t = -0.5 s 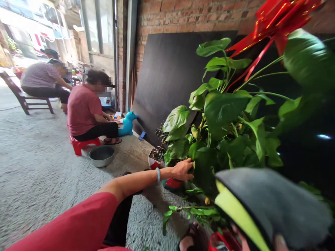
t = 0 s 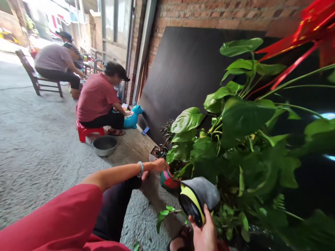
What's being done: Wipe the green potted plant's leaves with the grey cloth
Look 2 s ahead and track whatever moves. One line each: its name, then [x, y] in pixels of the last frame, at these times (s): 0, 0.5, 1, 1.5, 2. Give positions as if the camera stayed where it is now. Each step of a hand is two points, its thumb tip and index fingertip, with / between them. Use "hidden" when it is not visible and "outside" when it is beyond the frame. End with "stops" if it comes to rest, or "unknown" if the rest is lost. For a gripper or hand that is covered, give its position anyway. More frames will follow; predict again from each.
grey and yellow cloth: [199, 197] [240, 165] [215, 166] [198, 155] [187, 146]
right hand: [200, 203]/[202, 208] [219, 189]/[229, 185] [214, 177]/[219, 179] unknown

